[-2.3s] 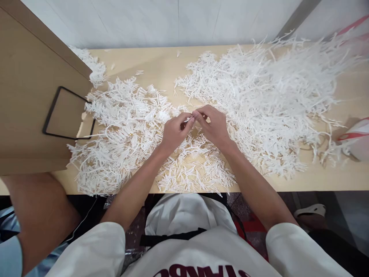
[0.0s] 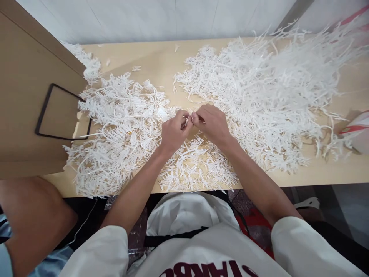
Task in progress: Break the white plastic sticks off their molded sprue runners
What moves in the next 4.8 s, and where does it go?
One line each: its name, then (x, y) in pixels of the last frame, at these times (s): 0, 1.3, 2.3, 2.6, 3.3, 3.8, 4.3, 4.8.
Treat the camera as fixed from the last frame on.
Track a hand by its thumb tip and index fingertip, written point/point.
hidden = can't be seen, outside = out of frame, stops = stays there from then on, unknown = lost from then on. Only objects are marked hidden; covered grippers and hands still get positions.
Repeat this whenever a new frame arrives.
bunch of white plastic sprues with sticks: (187, 119) (185, 115) (185, 114) (186, 111) (184, 114) (179, 109) (184, 115) (185, 117)
left hand: (191, 118)/(189, 120) (190, 115)/(188, 116) (191, 114)/(187, 119) (190, 112)/(188, 118) (189, 113)/(185, 119) (181, 105)/(181, 111) (192, 115)/(189, 121) (189, 117)/(185, 123)
right hand: (193, 113)/(196, 122) (194, 118)/(196, 123) (190, 112)/(191, 113) (193, 111)/(188, 112) (188, 116)/(193, 119) (199, 107)/(197, 106) (189, 117)/(192, 122) (192, 115)/(198, 123)

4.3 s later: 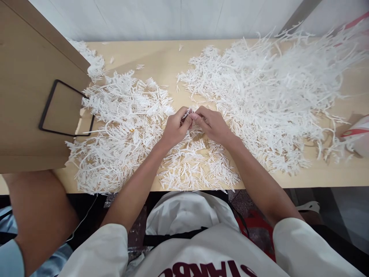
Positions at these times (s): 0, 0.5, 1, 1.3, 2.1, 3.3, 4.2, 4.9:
bunch of white plastic sprues with sticks: (187, 114) (189, 116) (184, 109) (188, 115) (178, 106) (187, 111) (190, 122) (180, 111)
left hand: (196, 114)/(192, 120) (193, 116)/(188, 122) (190, 108)/(187, 117) (193, 115)/(188, 121) (179, 101)/(186, 100) (194, 112)/(193, 111) (198, 118)/(198, 117) (191, 104)/(191, 108)
right hand: (193, 115)/(195, 121) (195, 114)/(201, 122) (193, 115)/(189, 112) (194, 115)/(198, 124) (219, 98)/(209, 90) (200, 112)/(201, 99) (199, 112)/(201, 118) (211, 103)/(206, 101)

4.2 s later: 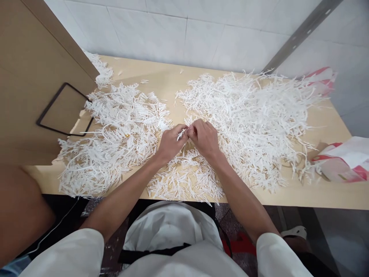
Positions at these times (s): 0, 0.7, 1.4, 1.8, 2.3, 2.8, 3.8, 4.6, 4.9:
bunch of white plastic sprues with sticks: (183, 134) (174, 123) (176, 124) (180, 127) (180, 129) (181, 131) (178, 129) (176, 126) (174, 127)
left hand: (190, 131)/(190, 131) (184, 118)/(184, 122) (186, 121)/(185, 123) (190, 126)/(188, 128) (188, 129)/(191, 131) (187, 128)/(187, 133) (186, 127)/(185, 134) (182, 120)/(184, 127) (184, 124)/(184, 130)
right hand: (191, 126)/(192, 132) (201, 120)/(198, 118) (188, 124)/(185, 120) (190, 124)/(188, 125) (188, 125)/(188, 129) (188, 124)/(187, 128) (187, 126)/(185, 129) (184, 128)/(182, 124) (187, 125)/(186, 126)

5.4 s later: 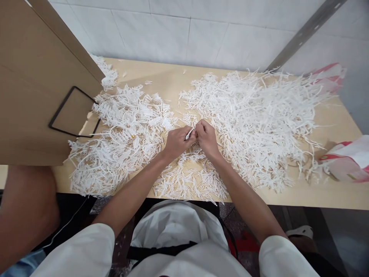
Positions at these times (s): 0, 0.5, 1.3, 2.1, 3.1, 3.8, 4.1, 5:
bunch of white plastic sprues with sticks: (190, 133) (176, 126) (178, 128) (186, 131) (181, 132) (180, 130) (181, 130) (184, 130)
left hand: (194, 132)/(191, 137) (186, 122)/(184, 132) (187, 123)/(186, 132) (193, 129)/(194, 131) (189, 130)/(189, 132) (188, 129)/(188, 138) unknown
right hand: (196, 125)/(197, 132) (218, 111)/(215, 111) (197, 122)/(193, 123) (200, 117)/(198, 127) (198, 120)/(193, 129) (226, 108)/(215, 109) (200, 121)/(194, 120) (194, 128)/(196, 132)

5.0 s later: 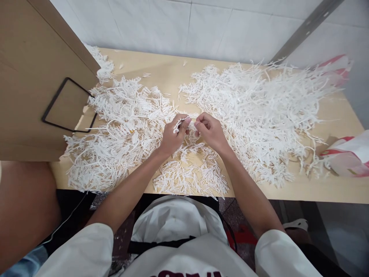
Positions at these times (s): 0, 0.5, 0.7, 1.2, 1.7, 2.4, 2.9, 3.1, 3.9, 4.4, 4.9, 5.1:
bunch of white plastic sprues with sticks: (184, 125) (172, 115) (173, 118) (177, 122) (179, 123) (165, 113) (178, 121) (178, 122) (173, 116) (176, 118) (168, 112) (167, 113)
left hand: (190, 120)/(189, 121) (183, 112)/(182, 120) (182, 111)/(182, 118) (187, 116)/(186, 119) (189, 120)/(187, 124) (177, 109)/(177, 118) (183, 114)/(184, 118) (186, 116)/(186, 120) (179, 108)/(181, 116) (183, 112)/(184, 118) (177, 106)/(178, 115) (176, 105)/(177, 115)
right hand: (194, 122)/(196, 127) (175, 147)/(176, 152) (184, 133)/(179, 130) (188, 121)/(195, 132) (187, 131)/(191, 141) (179, 145)/(184, 152) (192, 119)/(188, 124) (187, 124)/(192, 133) (193, 120)/(193, 120) (184, 125)/(186, 129) (175, 147)/(178, 151) (185, 129)/(190, 134)

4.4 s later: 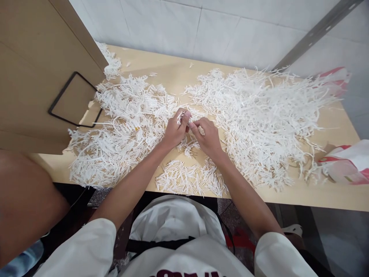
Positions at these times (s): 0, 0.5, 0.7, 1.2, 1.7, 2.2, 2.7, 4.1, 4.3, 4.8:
bunch of white plastic sprues with sticks: (182, 118) (175, 112) (174, 112) (185, 120) (181, 116) (176, 113) (185, 117) (183, 122) (176, 120) (178, 117)
left hand: (190, 113)/(190, 118) (184, 106)/(183, 115) (183, 105)/(183, 115) (193, 115)/(192, 121) (188, 109)/(188, 117) (188, 107)/(187, 118) (176, 105)/(196, 113) (176, 102)/(186, 106) (183, 107)/(182, 111) (186, 107)/(190, 108)
right hand: (190, 125)/(191, 130) (181, 146)/(183, 150) (191, 128)/(195, 134) (192, 127)/(195, 133) (192, 127)/(191, 122) (178, 149)/(183, 157) (215, 113)/(221, 96) (193, 126)/(193, 114) (212, 117)/(209, 110) (200, 129)/(204, 113)

